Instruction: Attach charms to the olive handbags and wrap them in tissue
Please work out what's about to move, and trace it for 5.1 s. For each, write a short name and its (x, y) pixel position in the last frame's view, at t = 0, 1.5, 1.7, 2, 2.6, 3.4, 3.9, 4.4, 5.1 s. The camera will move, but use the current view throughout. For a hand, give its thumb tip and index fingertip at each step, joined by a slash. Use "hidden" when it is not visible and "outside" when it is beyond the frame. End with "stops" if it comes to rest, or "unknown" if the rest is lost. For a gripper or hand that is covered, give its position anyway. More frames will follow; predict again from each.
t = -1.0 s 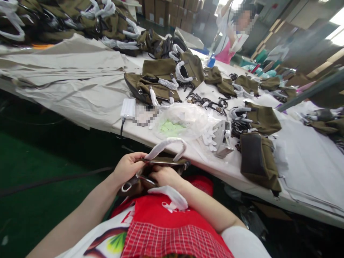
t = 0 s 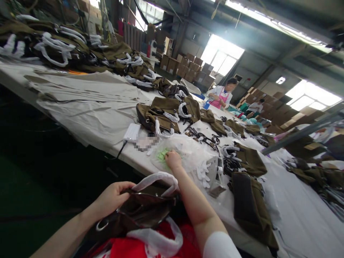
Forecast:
olive handbag with white-wrapped handles: (140, 213) (142, 211) (143, 210) (145, 207) (149, 203) (148, 214) (174, 218) stops
strip of clear tape: hidden hidden hidden hidden hidden hidden hidden (216, 196) (246, 208)
left hand: (136, 196)/(142, 192) (148, 197)/(148, 196) unknown
right hand: (166, 155)/(167, 157) (143, 200)/(139, 203) unknown

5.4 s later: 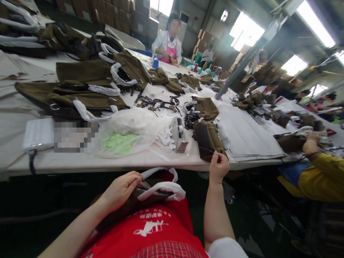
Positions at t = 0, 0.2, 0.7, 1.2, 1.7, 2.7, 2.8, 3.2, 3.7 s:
olive handbag with white-wrapped handles: (140, 195) (141, 195) (135, 197) (135, 196) (134, 196) (132, 199) (131, 198) (128, 198) (128, 199)
strip of clear tape: (206, 149) (195, 153) (161, 163) (162, 159) (147, 170) (134, 176) (133, 176) (134, 182) (132, 183)
left hand: (141, 178)/(144, 183) (141, 181)/(143, 181) (135, 182)/(139, 183) (135, 180)/(138, 182) (131, 180)/(133, 180) (131, 181)/(135, 181) (129, 179)/(133, 183) (128, 175)/(134, 184) (129, 178)/(134, 186)
right hand: (215, 152)/(214, 155) (204, 155)/(203, 160) (167, 155)/(167, 161) (168, 151)/(168, 157) (158, 159)/(160, 165) (138, 177)/(135, 180) (139, 175)/(139, 178) (140, 182)/(139, 185) (133, 183)/(134, 187)

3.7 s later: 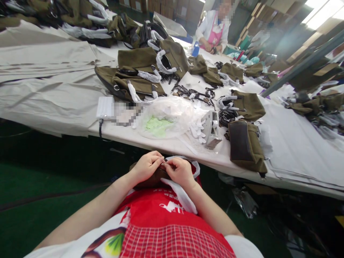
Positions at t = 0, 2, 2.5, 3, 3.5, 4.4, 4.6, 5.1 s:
olive handbag with white-wrapped handles: (160, 176) hidden hidden (172, 169) (165, 181) (151, 169) stops
coiled dark leather strap: hidden (196, 93) (197, 93) (189, 106) (172, 125) (167, 126) stops
left hand: (164, 158)/(166, 167) (200, 93)/(197, 92) (200, 96)/(199, 93) (180, 108)/(186, 109) (162, 125)/(165, 121) (148, 153)/(150, 151) stops

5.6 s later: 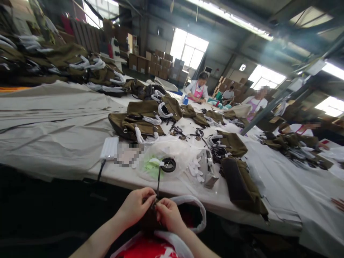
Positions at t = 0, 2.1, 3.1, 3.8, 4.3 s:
olive handbag with white-wrapped handles: (153, 219) (155, 232) (164, 226) (160, 216) (154, 216)
left hand: (156, 196)/(157, 200) (163, 206)/(165, 208) (167, 209)/(165, 216) (170, 167)/(163, 162) unknown
right hand: (156, 202)/(157, 209) (166, 211)/(161, 210) (167, 214)/(161, 218) (174, 238)/(173, 236) (166, 233)/(164, 233)

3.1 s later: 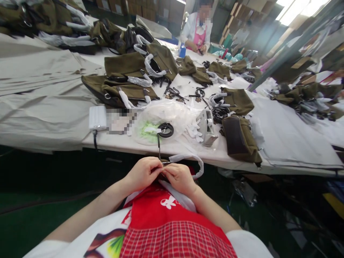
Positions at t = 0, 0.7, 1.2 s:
olive handbag with white-wrapped handles: (161, 181) (160, 172) (152, 174)
left hand: (163, 168)/(162, 173) (165, 131)/(158, 128) unknown
right hand: (163, 172)/(159, 174) (174, 185)/(173, 184) (164, 185)/(163, 184)

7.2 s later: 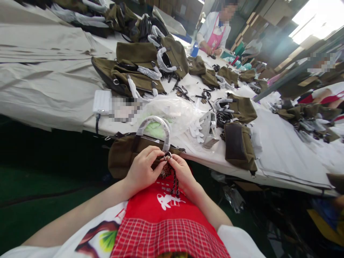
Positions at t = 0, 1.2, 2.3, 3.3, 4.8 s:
leopard-print charm with ring: (167, 169) (160, 171) (169, 162) (175, 170) (169, 161)
left hand: (164, 161)/(165, 157) (162, 158)/(163, 161) (166, 158)/(168, 158) (170, 154)/(168, 159) (171, 143)/(167, 144)
right hand: (168, 158)/(166, 160) (174, 159)/(171, 154) (172, 158)/(168, 158) (174, 155)/(172, 159) (165, 149)/(165, 153)

